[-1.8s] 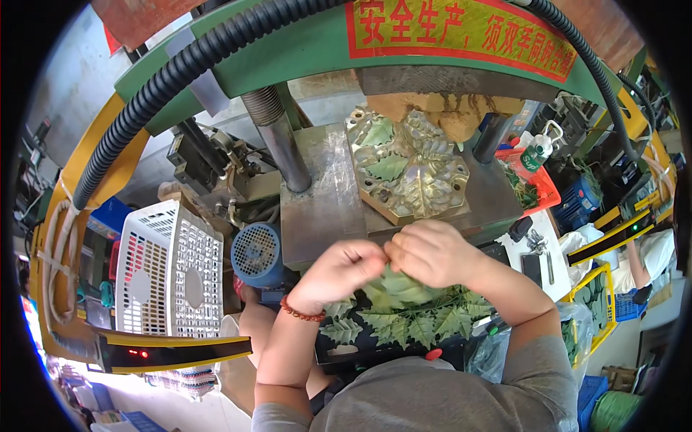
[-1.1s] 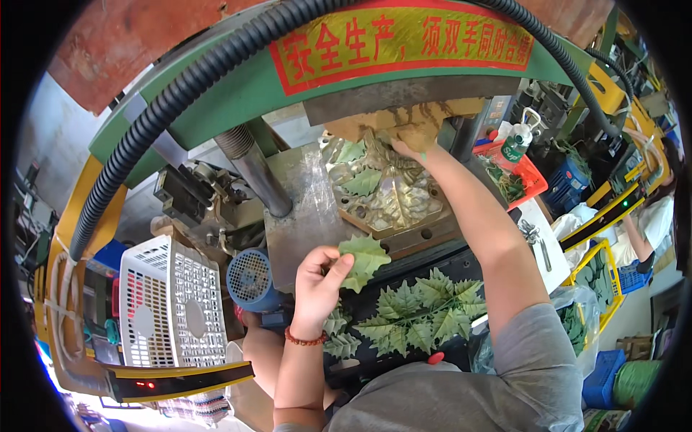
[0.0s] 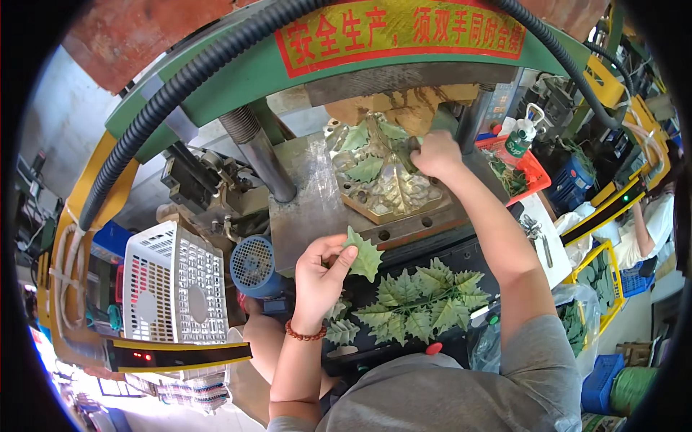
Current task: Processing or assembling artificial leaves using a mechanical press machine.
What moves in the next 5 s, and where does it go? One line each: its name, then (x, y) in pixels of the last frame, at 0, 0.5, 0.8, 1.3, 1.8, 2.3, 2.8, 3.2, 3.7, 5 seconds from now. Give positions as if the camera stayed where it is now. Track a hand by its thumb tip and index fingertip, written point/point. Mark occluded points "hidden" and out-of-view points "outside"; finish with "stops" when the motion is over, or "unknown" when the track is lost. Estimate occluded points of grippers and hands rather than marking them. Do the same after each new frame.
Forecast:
small stack of light green leaves: (362, 256) (374, 284) (336, 251) (362, 248) hidden hidden hidden hidden hidden hidden
large green artificial leaf: hidden hidden (369, 281) (379, 221) (399, 191) (401, 205) (396, 189) (396, 189) (396, 189) hidden
small green artificial leaf: (412, 145) (408, 160) (408, 160) (408, 160) (408, 160) (408, 160) (408, 160) (408, 160) (408, 160) hidden
artificial leaf sprig: hidden hidden hidden hidden hidden hidden (374, 139) (412, 207) (418, 300) (424, 295)
left hand: (353, 250)/(350, 241) (354, 258)/(360, 257) (323, 242)/(331, 240) (356, 215)/(360, 217) (381, 199)/(386, 184) (399, 195)/(401, 181) (382, 163)/(376, 172) (372, 312)/(365, 321) (350, 374)/(338, 381) (406, 311)/(394, 300)
right hand: (422, 144)/(425, 144) (373, 262)/(371, 257) (386, 276)/(388, 275) (417, 218)/(414, 221) (427, 166)/(421, 161) (421, 162)/(417, 154) (393, 97)/(385, 86) (424, 191)/(420, 199) (487, 315)/(496, 310) (450, 297)/(451, 285)

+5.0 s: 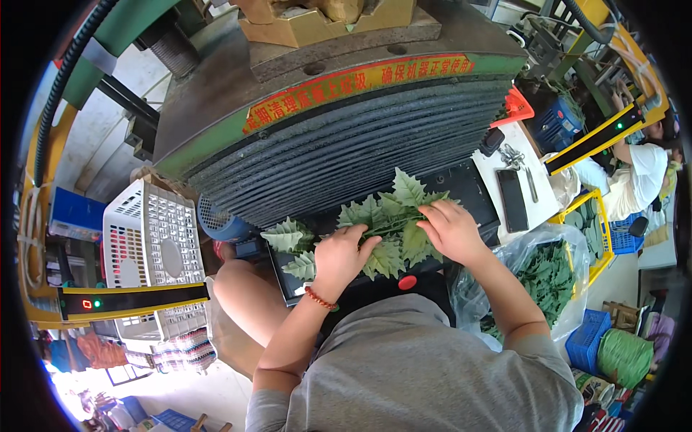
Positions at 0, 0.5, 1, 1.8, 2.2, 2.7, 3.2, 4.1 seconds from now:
small stack of light green leaves: hidden hidden hidden (320, 243) (321, 218) (335, 230) (324, 237) (311, 183)
left hand: (375, 239)/(362, 227) (350, 254)/(334, 241) (367, 243)/(354, 234) (315, 226)/(315, 233) (305, 217)/(305, 215) (269, 219)/(266, 212) (313, 222)/(315, 230) (302, 163)/(302, 164)
right hand: (422, 222)/(423, 209) (425, 225)/(427, 207) (401, 261)/(408, 241) (374, 243)/(374, 242) (334, 252)/(346, 245) (346, 242)/(348, 237) (345, 226)/(344, 225) (334, 27)/(329, 22)

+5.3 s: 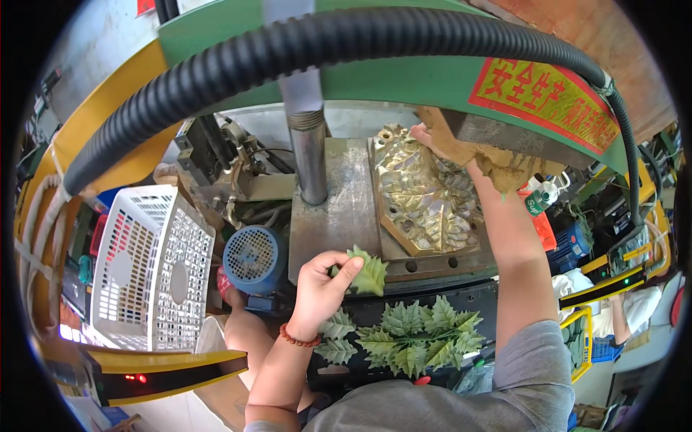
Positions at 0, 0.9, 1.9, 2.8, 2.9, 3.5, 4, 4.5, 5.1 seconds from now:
small stack of light green leaves: (367, 272) (351, 279) (351, 307) (386, 283) (400, 266) hidden hidden hidden hidden
small light green artificial leaf: hidden hidden hidden hidden hidden (442, 196) (449, 195) (456, 199) (456, 199)
left hand: (357, 263)/(356, 263) (340, 272)/(341, 266) (357, 295)/(359, 293) (392, 277)/(381, 246) (404, 272)/(394, 239) (349, 316)/(346, 306) (312, 338)/(305, 343) (321, 354)/(314, 349) (323, 361)/(324, 360)
right hand: (424, 151)/(422, 144) (404, 152)/(407, 149) (415, 200)/(418, 190) (408, 248)/(414, 238) (419, 247)/(425, 244) (458, 168)/(452, 161) (466, 200)/(459, 195) (370, 352)/(371, 349) (352, 359)/(354, 356)

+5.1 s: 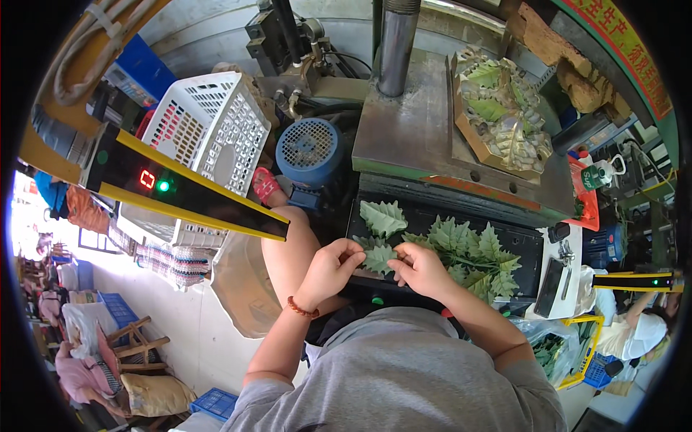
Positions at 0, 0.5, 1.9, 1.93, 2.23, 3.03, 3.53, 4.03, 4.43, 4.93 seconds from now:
large gray-green artificial leaf: hidden hidden (499, 202) (491, 197) (496, 212) (504, 183) (513, 140) (511, 135) stops
small stack of gray-green leaves: (378, 257) (381, 261) (427, 215) (437, 193) (439, 192) (444, 187) (499, 113) (510, 106) (520, 100) (534, 90)
left hand: (361, 259)/(363, 258) (370, 260)/(372, 258) (438, 179)/(436, 166) (459, 192)/(455, 178) (470, 204)/(470, 202) (467, 188)/(464, 171) (502, 120)/(497, 111) (486, 163)/(502, 151) (485, 168)/(502, 158) (563, 115)/(554, 114)
right hand: (391, 263)/(394, 262) (397, 263)/(399, 268) (494, 206)/(498, 199) (495, 197)/(498, 191) (494, 203)/(500, 193) (509, 200)/(505, 194) (525, 195)/(523, 183) (528, 134)/(523, 124) (528, 132)/(520, 125) (514, 159)/(515, 140)

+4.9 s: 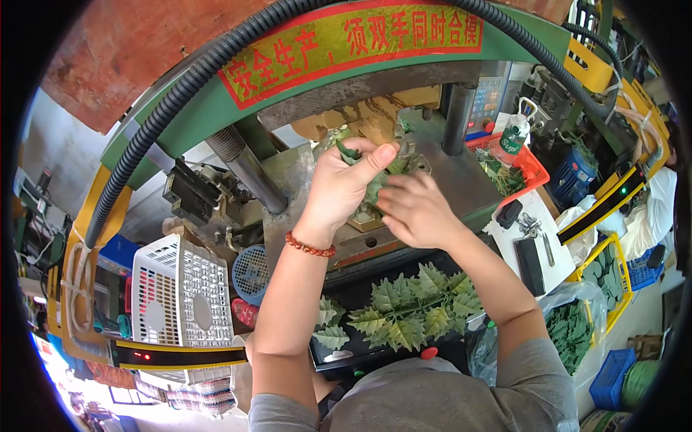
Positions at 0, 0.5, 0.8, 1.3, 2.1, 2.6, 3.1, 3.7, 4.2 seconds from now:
small stack of gray-green leaves: (348, 153) (357, 168) (327, 195) hidden hidden hidden hidden hidden hidden
artificial leaf sprig: hidden (368, 150) (373, 152) (412, 303) stops
left hand: (388, 151)/(385, 155) (372, 174)/(365, 179) (341, 191)/(336, 194) (389, 189)/(371, 199) (357, 369)/(341, 376) (350, 375)/(337, 382) (357, 374)/(345, 378) (354, 371)/(343, 376) (388, 313)/(386, 306)
right hand: (391, 209)/(382, 192) (376, 109)/(364, 107) (386, 121)/(385, 127) (449, 286)/(446, 276) (419, 267)/(419, 242) (393, 235)/(390, 207) (460, 327)/(476, 321) (486, 323)/(498, 324) (445, 311)/(449, 297)

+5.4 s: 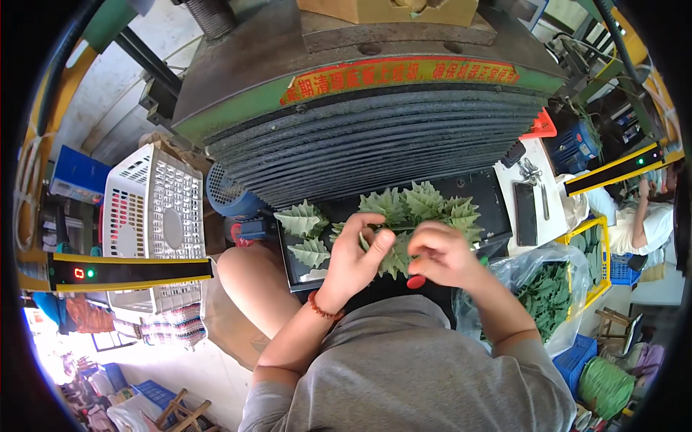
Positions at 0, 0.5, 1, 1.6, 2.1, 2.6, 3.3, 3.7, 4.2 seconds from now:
small stack of gray-green leaves: (373, 232) (368, 226) (348, 221) (346, 250) (342, 214) (325, 190) (340, 156) (314, 154) (317, 136)
dark green artificial leaf: hidden hidden hidden hidden (374, 197) (374, 136) hidden hidden (333, 10)
left hand: (389, 234)/(380, 219) (357, 228)/(357, 212) (328, 199)/(338, 202) (332, 227)/(323, 236) (328, 214)/(322, 206) (318, 190)/(316, 191) (322, 151)/(320, 151) (303, 149)/(302, 151) (304, 132)/(303, 133)
right hand: (402, 265)/(412, 249) (383, 222)/(385, 222) (353, 242)/(359, 232) (354, 244)/(359, 241) (370, 217)/(363, 211) (401, 164)/(393, 145) (386, 13)/outside (376, 8)/outside (319, 110)/(314, 100)

